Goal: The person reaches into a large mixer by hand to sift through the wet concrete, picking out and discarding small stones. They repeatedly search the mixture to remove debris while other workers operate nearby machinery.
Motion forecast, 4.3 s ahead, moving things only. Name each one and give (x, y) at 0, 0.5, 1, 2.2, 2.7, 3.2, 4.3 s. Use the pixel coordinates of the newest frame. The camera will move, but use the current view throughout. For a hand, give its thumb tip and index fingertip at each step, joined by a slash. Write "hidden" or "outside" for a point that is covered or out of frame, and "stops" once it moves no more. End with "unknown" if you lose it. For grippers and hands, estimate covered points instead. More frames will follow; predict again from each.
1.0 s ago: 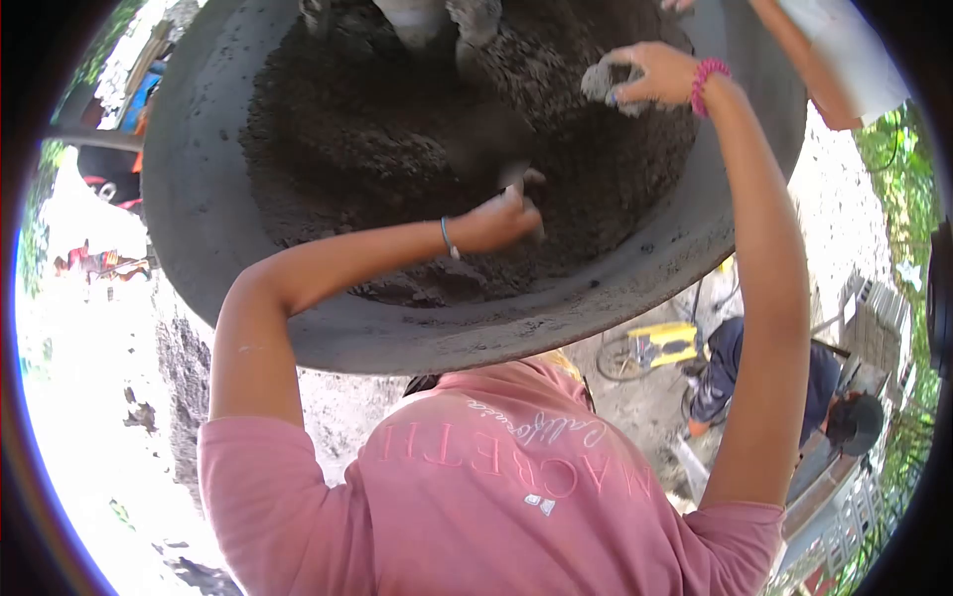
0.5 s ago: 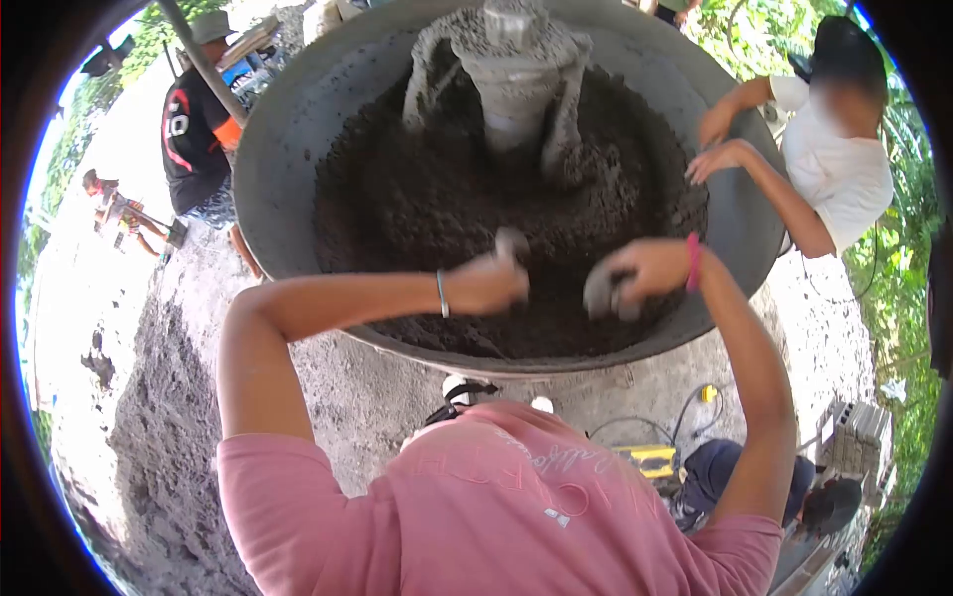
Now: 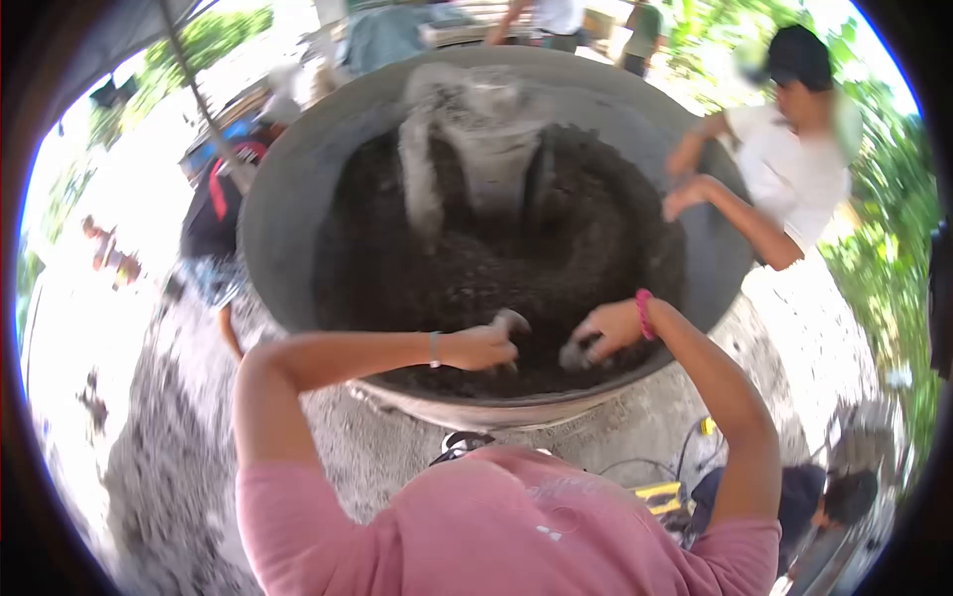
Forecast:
bunch of cement-coated stones: (578, 353) (623, 354) (926, 315) hidden hidden hidden hidden
small cement-coated stones: (511, 325) (566, 320) (891, 230) hidden hidden hidden hidden
left hand: (510, 350)/(520, 329) (567, 317)/(574, 287) (899, 257)/(899, 231) (353, 243)/(337, 242) (364, 273)/(359, 270) (365, 274)/(364, 271) (355, 269)/(353, 269)
right hand: (591, 363)/(579, 354) (636, 380)/(629, 339) (892, 342)/(920, 354) (481, 224)/(497, 223) (556, 276)/(556, 267) (484, 348)/(481, 347) (591, 381)/(597, 375)

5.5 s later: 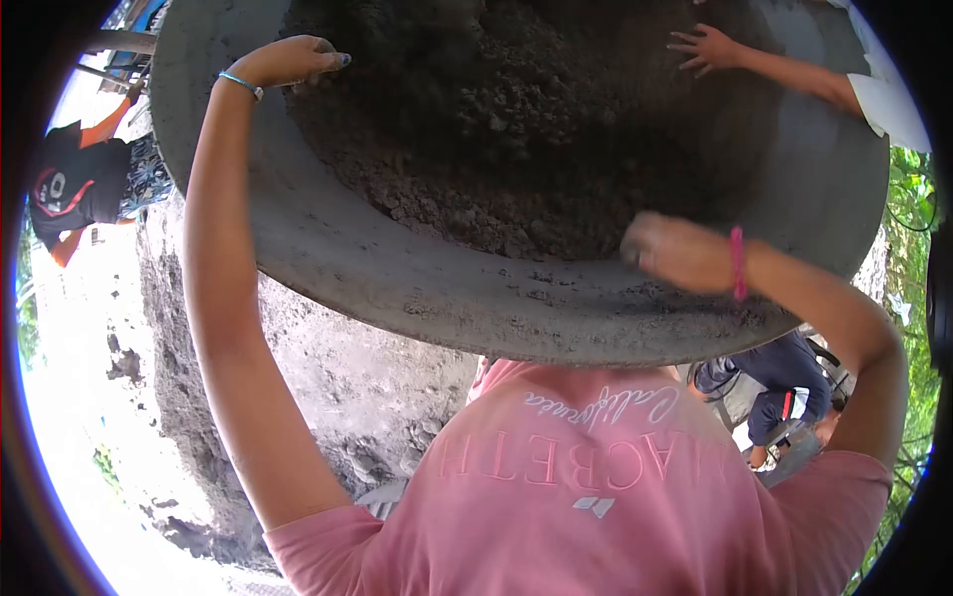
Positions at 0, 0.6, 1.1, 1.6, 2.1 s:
small grey stone: (633, 250) (731, 136) (759, 138) (746, 137) hidden
left hand: (344, 57)/(326, 63) (309, 56)/(285, 75) (251, 51)/(237, 58) (537, 211)/(572, 183) (639, 247)/(663, 241)
right hand: (644, 248)/(642, 239) (740, 156)/(737, 140) (768, 156)/(762, 135) (764, 152)/(761, 139) (780, 150)/(775, 137)

